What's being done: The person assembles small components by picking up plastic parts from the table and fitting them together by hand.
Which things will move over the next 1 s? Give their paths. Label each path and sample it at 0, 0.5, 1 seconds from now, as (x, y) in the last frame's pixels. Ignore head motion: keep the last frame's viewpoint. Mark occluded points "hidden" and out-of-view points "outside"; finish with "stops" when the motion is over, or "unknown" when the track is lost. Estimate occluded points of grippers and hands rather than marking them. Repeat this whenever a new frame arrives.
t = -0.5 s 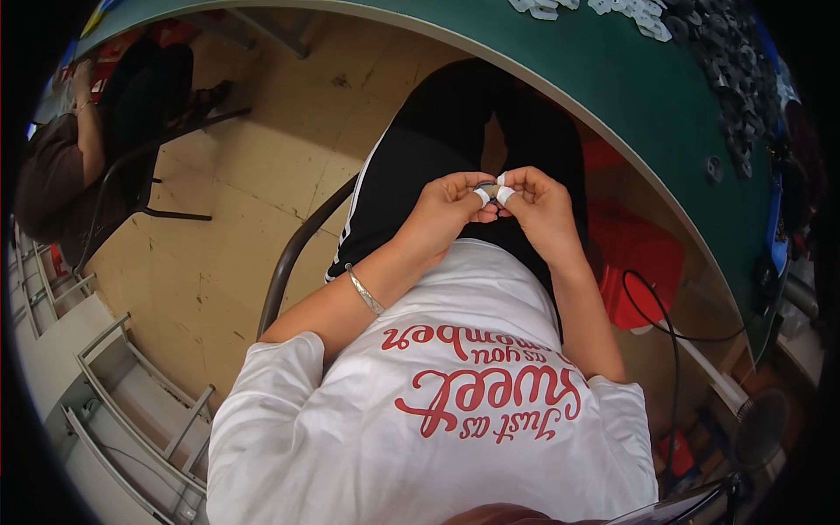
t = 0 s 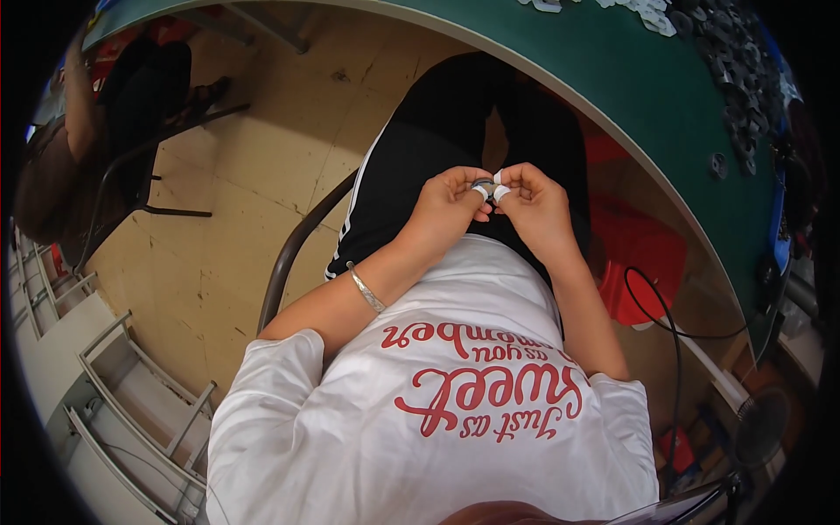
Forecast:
small gray plastic part: (487, 189) (482, 188) (483, 207)

